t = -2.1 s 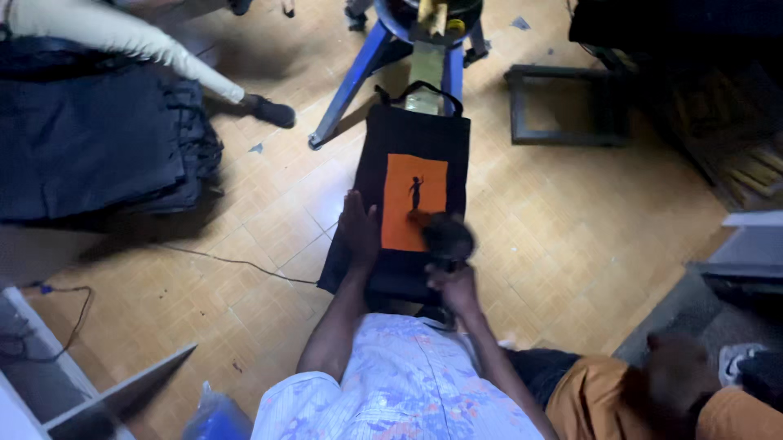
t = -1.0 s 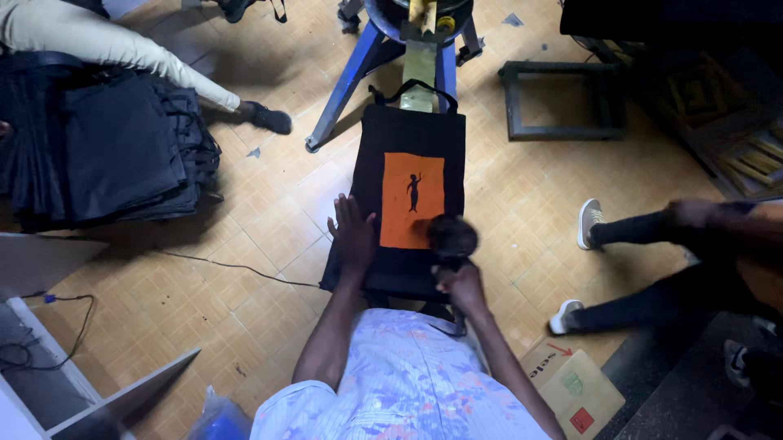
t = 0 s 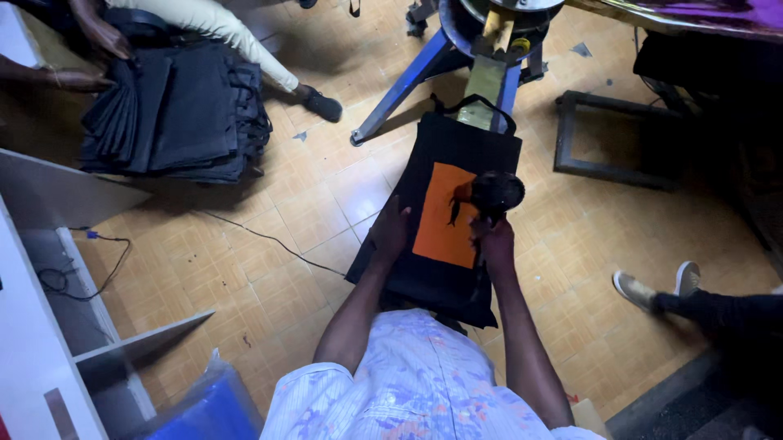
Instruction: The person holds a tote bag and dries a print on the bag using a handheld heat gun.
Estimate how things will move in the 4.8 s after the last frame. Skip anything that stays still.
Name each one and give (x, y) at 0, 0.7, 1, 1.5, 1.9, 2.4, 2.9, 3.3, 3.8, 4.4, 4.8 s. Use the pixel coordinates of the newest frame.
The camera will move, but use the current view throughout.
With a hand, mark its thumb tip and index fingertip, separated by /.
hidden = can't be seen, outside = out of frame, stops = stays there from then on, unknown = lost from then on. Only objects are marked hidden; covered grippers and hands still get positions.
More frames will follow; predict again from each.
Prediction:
black handheld heat gun: (494, 193) (481, 220) (471, 242) (474, 259) (527, 268) (515, 313) (586, 384) (581, 367) (524, 313) (488, 251) (439, 234)
black tote bag with orange print: (443, 214) (443, 214) (443, 214) (451, 210) (402, 190) (759, 361) (759, 361) (759, 361) hidden hidden hidden
black tote bag with orange print: hidden hidden hidden hidden hidden (765, 195) (765, 195) (566, 236) (461, 218) (434, 202) (439, 195)
screen printing carousel with blue legs: (495, 24) (495, 24) (495, 24) (499, 35) (501, 42) (535, 52) (535, 52) (523, 66) (511, 82) (483, 33) (483, 33)
left hand: (410, 206)/(398, 195) (410, 205)/(393, 203) (411, 206)/(392, 202) (422, 220)/(419, 203) (416, 236)/(405, 215) (461, 262)/(458, 249) (498, 287)/(501, 274) (513, 298)/(514, 276) (447, 275)/(439, 243) (417, 233)/(407, 204) (417, 216)/(412, 195)
right hand: (468, 217)/(478, 217) (462, 247)/(462, 251) (453, 272)/(456, 268) (452, 285)/(462, 282) (499, 292)/(503, 289) (493, 338)/(492, 348) (548, 394)/(542, 400) (542, 378)/(535, 385) (494, 333)/(491, 342) (456, 271)/(461, 271) (419, 259)/(420, 271)

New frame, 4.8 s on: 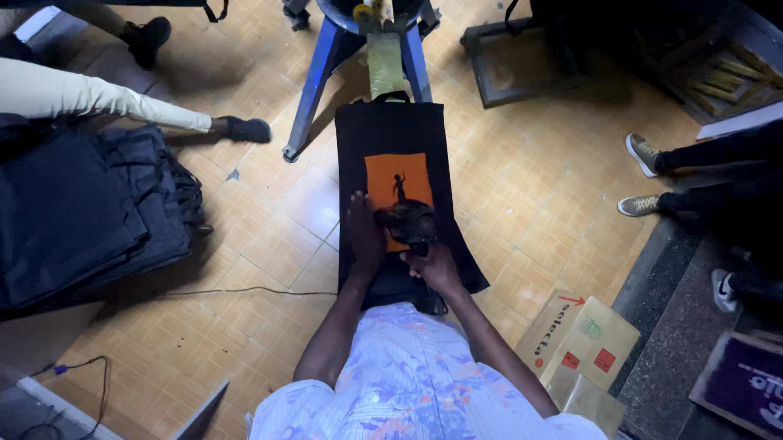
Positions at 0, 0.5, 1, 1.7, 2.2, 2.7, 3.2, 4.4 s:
black handheld heat gun: (411, 224) (403, 190) (389, 163) (418, 159) (465, 181) (421, 230) (472, 256) (415, 155)
black tote bag with orange print: (395, 189) (401, 211) (400, 195) (391, 199) (398, 202) (400, 200) (399, 201) (390, 203)
left hand: (382, 213)/(369, 195) (362, 196)/(349, 201) (355, 198)/(347, 214) (339, 201)/(337, 209) (334, 195)/(336, 204) (338, 215)/(335, 210) (347, 241)/(343, 244) (339, 243)/(337, 242)
right hand: (403, 255)/(409, 265) (392, 221)/(400, 216) (378, 188)/(388, 196) (403, 178)/(408, 201) (445, 201)/(450, 208) (411, 257)/(418, 266) (453, 283)/(457, 281) (399, 182)/(404, 184)

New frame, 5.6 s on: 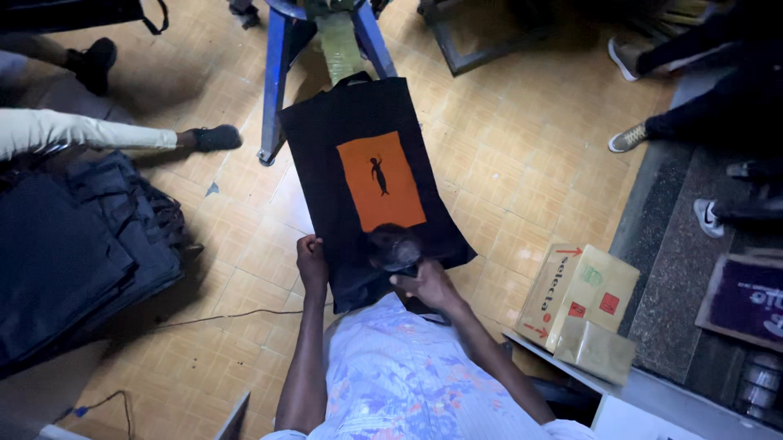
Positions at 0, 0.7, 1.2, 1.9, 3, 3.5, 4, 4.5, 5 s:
black handheld heat gun: (394, 248) (423, 147) (430, 224) (552, 217) (385, 223) (372, 171) (373, 167) (433, 147) (399, 238)
black tote bag with orange print: (372, 186) (330, 193) (198, 183) (198, 183) hidden hidden hidden hidden hidden
black tote bag with orange print: hidden hidden (570, 11) (570, 11) (362, 182) (359, 190) (354, 191) (366, 186) (370, 184)
screen printing carousel with blue legs: (324, 7) (310, 0) (319, 3) stops
left hand: (317, 236)/(315, 236) (271, 248)/(266, 244) (321, 233)/(299, 227) (414, 218)/(408, 215) (326, 218)/(311, 227) (324, 231)/(321, 235) (314, 236)/(312, 239) stops
right hand: (391, 279)/(399, 274) (408, 182)/(414, 179) (424, 258)/(430, 270) (524, 244)/(525, 250) (384, 256)/(392, 258) (370, 207)/(376, 208) (372, 200)/(378, 207) (419, 176)/(424, 177) (400, 269)/(405, 271)

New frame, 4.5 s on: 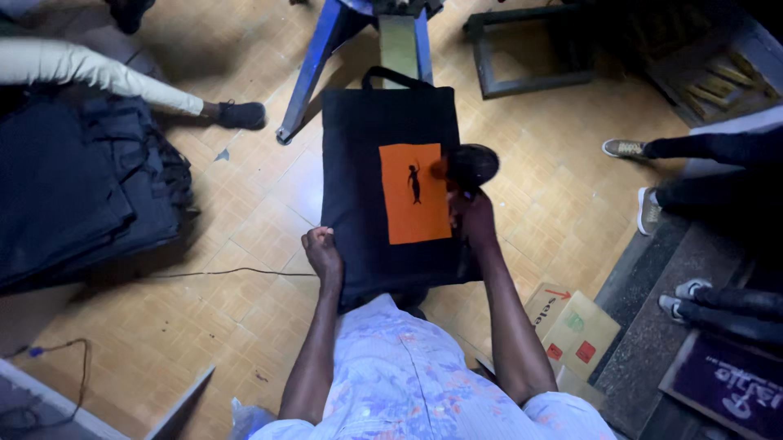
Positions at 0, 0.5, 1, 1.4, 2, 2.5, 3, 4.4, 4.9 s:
black handheld heat gun: (470, 167) (415, 249) (469, 218) (465, 151) (449, 135) (457, 209) (485, 250) (387, 223) (389, 226)
left hand: (330, 229)/(326, 229) (326, 229)/(323, 230) (328, 227)/(325, 229) (328, 228)/(324, 229) (325, 228)/(322, 229) (321, 228)/(318, 229) (322, 228)/(318, 229) (388, 248)/(385, 257) (398, 256)/(382, 250)
right hand: (449, 192)/(454, 195) (410, 280)/(414, 283) (448, 246)/(451, 244) (444, 179)/(450, 178) (430, 167)/(437, 167) (442, 240)/(447, 238) (462, 273)/(466, 272) (463, 231)/(470, 223) (443, 221)/(441, 221)

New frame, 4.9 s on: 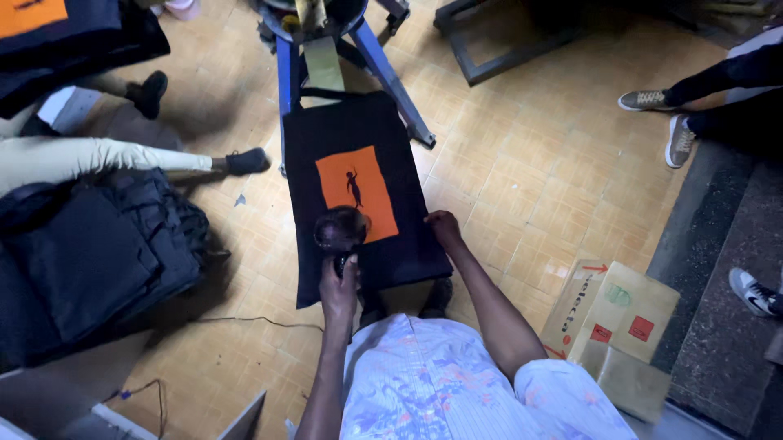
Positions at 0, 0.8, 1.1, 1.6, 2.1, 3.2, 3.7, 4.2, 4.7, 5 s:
black handheld heat gun: (341, 231) (346, 197) (313, 249) (471, 210) (594, 181) (381, 199) (322, 173) (329, 210) (359, 241) (445, 218)
black tote bag with orange print: (357, 193) (346, 204) (92, 46) stops
black tote bag with orange print: hidden hidden hidden (576, 36) (576, 36) (341, 202) (340, 207) (349, 205) (353, 197) (355, 198)
left hand: (352, 258)/(342, 255) (352, 224)/(353, 232) (326, 275)/(323, 277) (457, 269)/(446, 233) (457, 197)/(455, 194) (303, 235)/(302, 233) stops
right hand: (423, 216)/(423, 217) (413, 218)/(415, 217) (393, 241)/(391, 237) (444, 241)/(446, 229) (556, 214)/(554, 215) (381, 238)/(380, 228) (329, 202)/(335, 199) (336, 248)/(341, 241) (360, 275)/(366, 270) (429, 255)/(434, 253)

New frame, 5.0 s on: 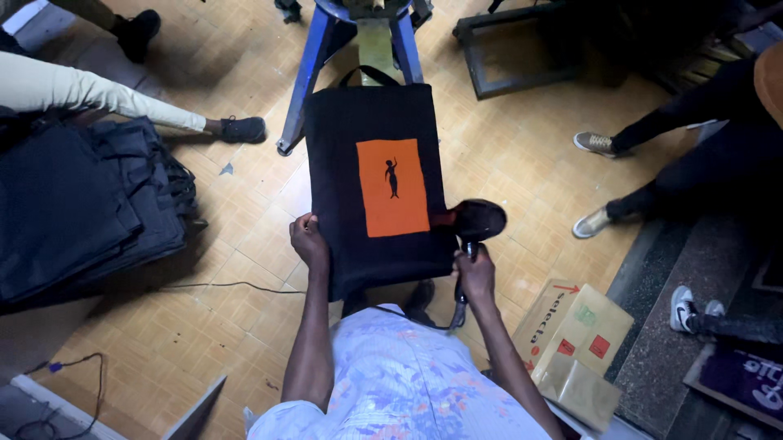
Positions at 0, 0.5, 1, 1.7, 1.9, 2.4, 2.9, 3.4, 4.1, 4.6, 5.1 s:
black handheld heat gun: (476, 221) (436, 180) (388, 170) (426, 123) (466, 139) (435, 207) (395, 215) (384, 217) (417, 188) (348, 172) (440, 214)
black tote bag with orange print: (383, 187) (379, 187) (379, 194) (382, 190) (383, 193) (386, 186) (386, 186) (389, 185) (415, 184) (355, 188) (355, 188)
screen printing carousel with blue legs: (365, 10) (365, 10) (365, 10) (365, 10) (365, 10) (365, 10) (365, 10) (365, 10) outside outside outside
left hand: (314, 215)/(312, 213) (314, 215)/(312, 213) (316, 217)/(315, 215) (315, 218)/(316, 216) (313, 220)/(312, 218) (357, 230)/(359, 228) (404, 236)/(407, 240) (395, 242)/(400, 246) (426, 213)/(432, 216) (360, 194)/(369, 199) (449, 247)/(430, 235)
right hand: (456, 255)/(459, 253) (432, 208)/(426, 216) (386, 203)/(392, 202) (410, 158)/(429, 150) (449, 167)/(454, 174) (422, 238)/(432, 237) (446, 236)/(437, 239) (441, 214)/(438, 220) (468, 212)/(470, 210) (404, 233)/(404, 225) (458, 255)/(444, 237)

